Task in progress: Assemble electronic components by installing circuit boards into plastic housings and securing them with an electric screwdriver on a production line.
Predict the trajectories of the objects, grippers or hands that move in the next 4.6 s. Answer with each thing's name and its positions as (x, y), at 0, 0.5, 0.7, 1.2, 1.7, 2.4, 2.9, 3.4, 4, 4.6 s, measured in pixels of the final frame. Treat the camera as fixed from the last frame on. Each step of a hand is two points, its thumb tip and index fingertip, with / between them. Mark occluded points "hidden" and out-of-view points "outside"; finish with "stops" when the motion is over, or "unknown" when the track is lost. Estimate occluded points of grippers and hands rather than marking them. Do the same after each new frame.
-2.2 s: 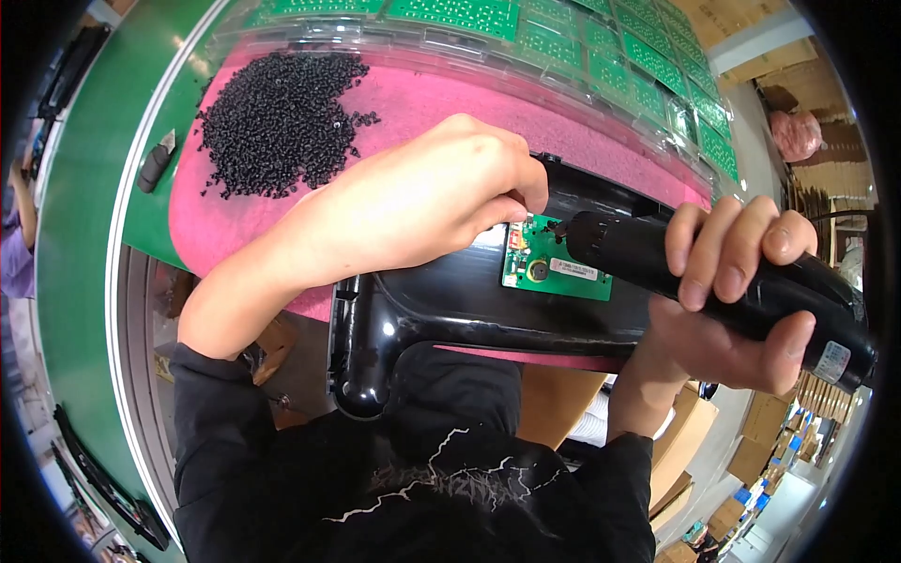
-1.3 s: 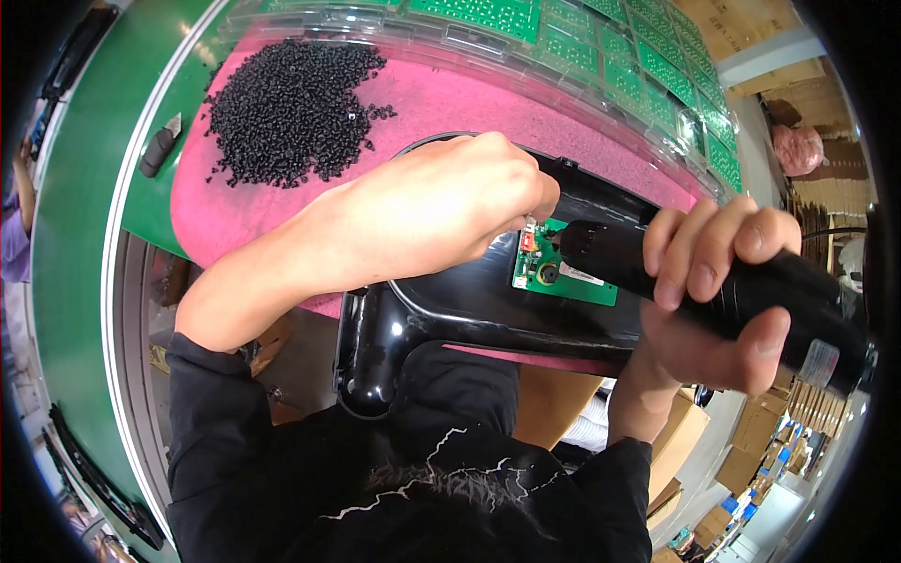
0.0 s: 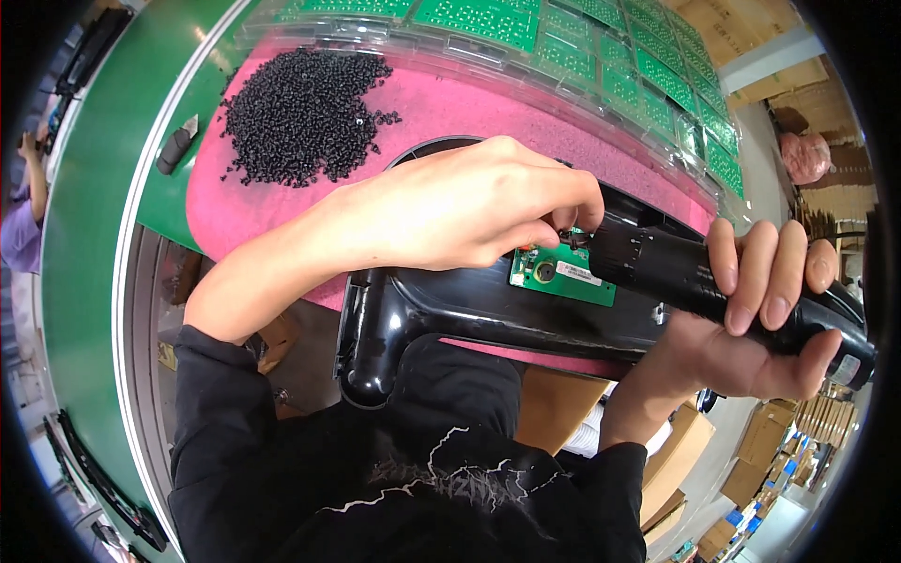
black electric screwdriver: (718, 289) (697, 288) (693, 298) (697, 294) (695, 300) (716, 322) (713, 322) (742, 311) stops
black plastic housing: (532, 284) (532, 284) (532, 284) (532, 284) (532, 284) (532, 284) (532, 284) (532, 284) (532, 284) (557, 270)
left hand: (548, 240)/(582, 213) (547, 215)/(571, 192) (557, 204)/(570, 185) (543, 232)/(578, 203) (536, 245)/(578, 214) (549, 261)/(592, 237) (546, 263)/(594, 233) (507, 428)/(542, 426) (524, 509)/(546, 478) (528, 186)/(543, 144)
right hand: (832, 351)/(818, 277) (797, 342)/(755, 242) (759, 361)/(723, 246) (676, 412)/(658, 260) (735, 415)/(693, 257) (811, 420)/(813, 331) (809, 434)/(813, 333) (811, 348)/(782, 267) (795, 372)/(775, 285) (779, 369)/(742, 278)

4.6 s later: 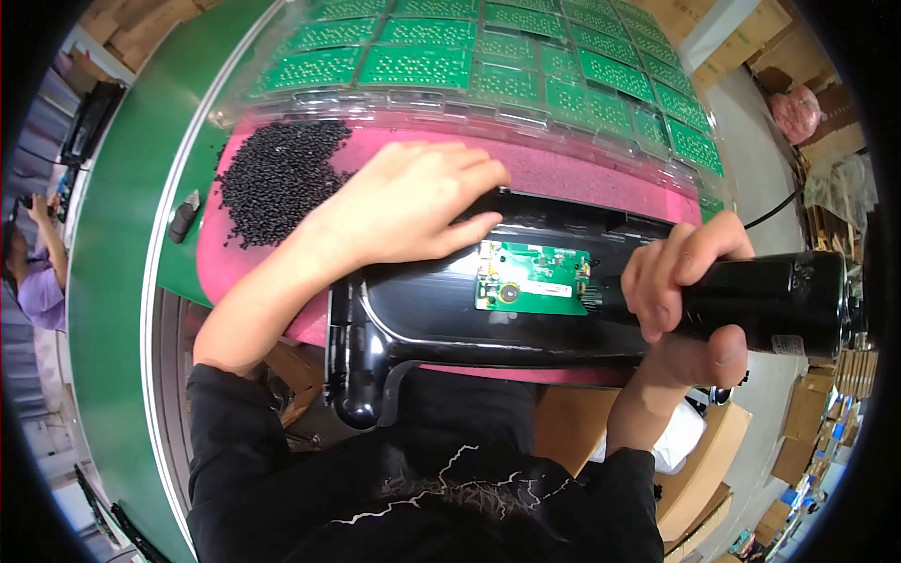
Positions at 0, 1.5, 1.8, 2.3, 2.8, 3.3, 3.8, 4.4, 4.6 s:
black electric screwdriver: (718, 300) (656, 179) stops
black plastic housing: (521, 289) hidden (136, 186) (108, 259) stops
black plastic housing: hidden hidden hidden (702, 398) (698, 436) (575, 315) (575, 300) (543, 291) (543, 291)
green circuit board: hidden hidden hidden hidden hidden (627, 83) (618, 77) (609, 108) (609, 186)
left hand: (488, 215)/(495, 174) (71, 258)/(83, 235) (115, 231)/(109, 218) (264, 227)/(274, 210) (607, 496)/(652, 426) (396, 392)/(417, 381) (543, 232)/(562, 198) (511, 206)/(491, 37) (504, 248)/(526, 122)
right hand: (742, 351)/(695, 261) (737, 389)/(739, 386) (664, 391)/(663, 402) (710, 406)/(707, 399) (748, 410)/(748, 379) (585, 397)/(580, 338) (640, 106)/(628, 57) (616, 135)/(642, 13) (627, 251)/(670, 98)

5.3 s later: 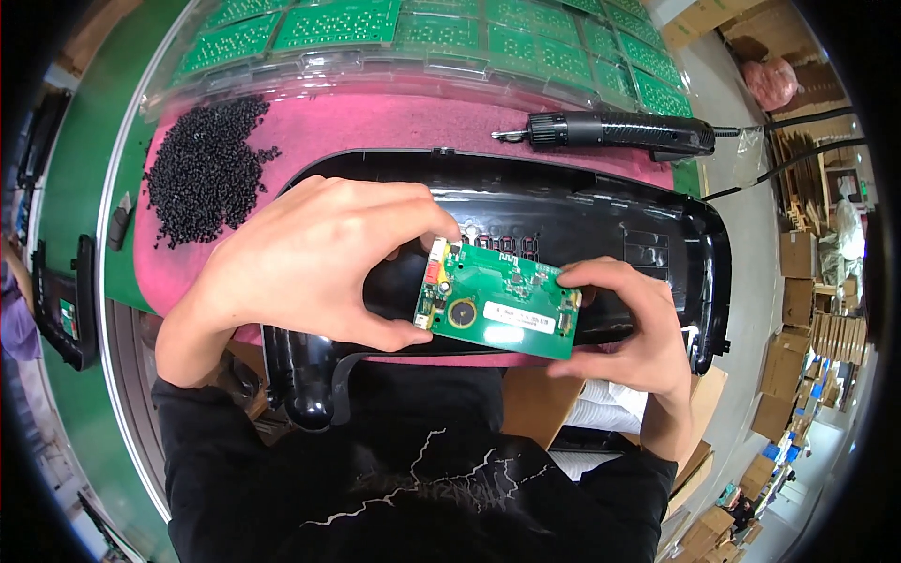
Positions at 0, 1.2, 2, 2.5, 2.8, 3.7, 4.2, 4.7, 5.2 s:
black electric screwdriver: (617, 134) (617, 134) (628, 96) (683, 162) (664, 230) (676, 281) (674, 291) (707, 285) (696, 251)
green circuit board: (498, 298) (486, 249) stops
left hand: (400, 317)/(448, 232) (406, 287)/(431, 207) (422, 297)/(447, 183) (460, 241)/(447, 183) (460, 268)/(456, 233) (452, 232)/(448, 220) (456, 253)/(454, 229) (437, 233)/(432, 217) (444, 266)/(435, 241)
right hand: (553, 370)/(566, 277) (555, 293)/(554, 223) (682, 105)/(713, 83) (817, 156)/(768, 89) (818, 255)/(782, 182) (789, 394)/(788, 300) (796, 406)/(807, 325) (796, 374)/(796, 292) (777, 268)/(733, 179)

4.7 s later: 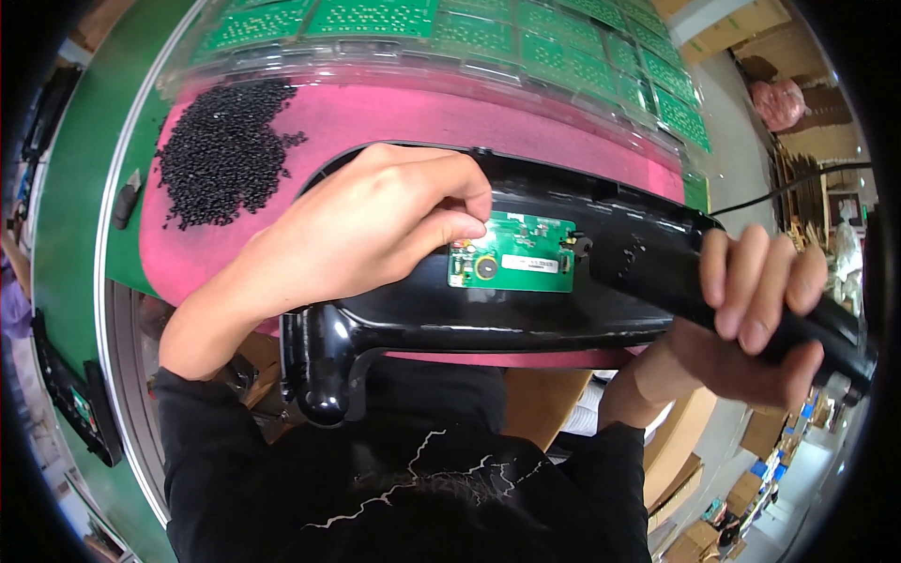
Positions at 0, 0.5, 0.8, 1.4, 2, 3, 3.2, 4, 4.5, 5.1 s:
black electric screwdriver: (725, 296) (709, 262) (710, 227) (714, 262) (687, 237) (671, 269) (672, 254) (639, 185) (652, 224) (678, 281)
left hand: (473, 231)/(469, 215) (476, 264)/(470, 239) (459, 279)/(465, 248) (485, 278)/(472, 246) (490, 272)/(477, 229) (469, 167)/(474, 153) (471, 173)/(472, 164) (469, 223)/(462, 206) (466, 240)/(463, 219) (475, 253)/(473, 233)
right hand: (803, 375)/(804, 304) (789, 282)/(754, 201) (760, 223)/(720, 175) (819, 268)/(796, 221) (790, 245)/(769, 185) (762, 326)/(785, 215) (734, 292)/(763, 172) (598, 268)/(582, 75) (714, 297)/(691, 122) (745, 418)/(787, 210)

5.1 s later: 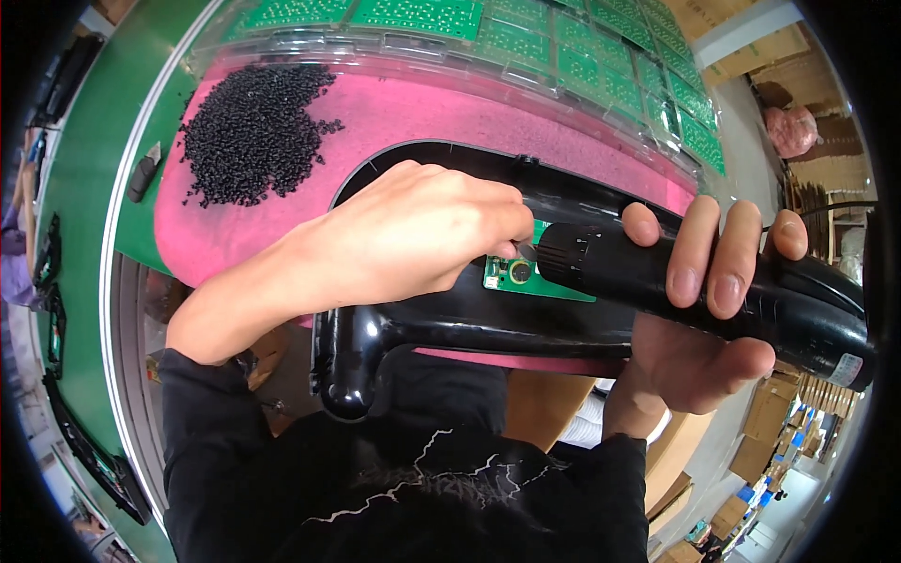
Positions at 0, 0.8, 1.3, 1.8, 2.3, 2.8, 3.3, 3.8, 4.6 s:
black electric screwdriver: (704, 289) (683, 296) (674, 300) (693, 317) (708, 315) (752, 264) (749, 265) (749, 277) (749, 291)
left hand: (500, 255)/(500, 235) (517, 228)/(490, 217) (478, 243)/(497, 220) (499, 274)/(492, 244) (515, 282)/(520, 247) outside outside outside outside
right hand: (754, 415)/(796, 232) (689, 420)/(712, 218) (606, 452)/(646, 248) (703, 459)/(774, 251) (762, 459)/(822, 279) (785, 296)/(751, 196) (761, 312)/(731, 218) (762, 333)/(734, 239) (761, 347)/(737, 255)

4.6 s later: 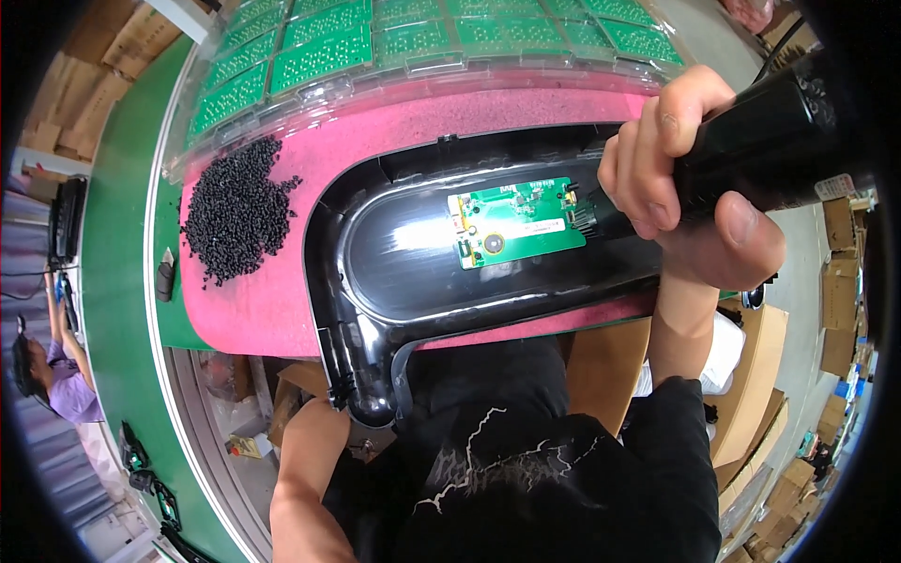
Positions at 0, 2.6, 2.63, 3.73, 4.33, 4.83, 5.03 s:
black electric screwdriver: (725, 162) (643, 90) stops
black plastic housing: (507, 236) (84, 353) (72, 383) hidden (122, 428) stops
black plastic housing: hidden hidden hidden (861, 322) (646, 285) (620, 269) (617, 254)
white foam wrap sheet: hidden (697, 331) (683, 314) (769, 368) (744, 342) (691, 346) (681, 341)
left hand: outside (109, 383)/(107, 350) (109, 377)/(109, 349) (301, 276)/(305, 261) (554, 215)/(548, 174) (499, 186)/(491, 175) (483, 189)/(477, 176)
right hand: (739, 216)/(666, 124) (675, 302)/(686, 294) (671, 297)/(679, 290) (829, 311)/(822, 330) (539, 374)/(527, 370) (685, 339)/(699, 325) (706, 330)/(720, 322)

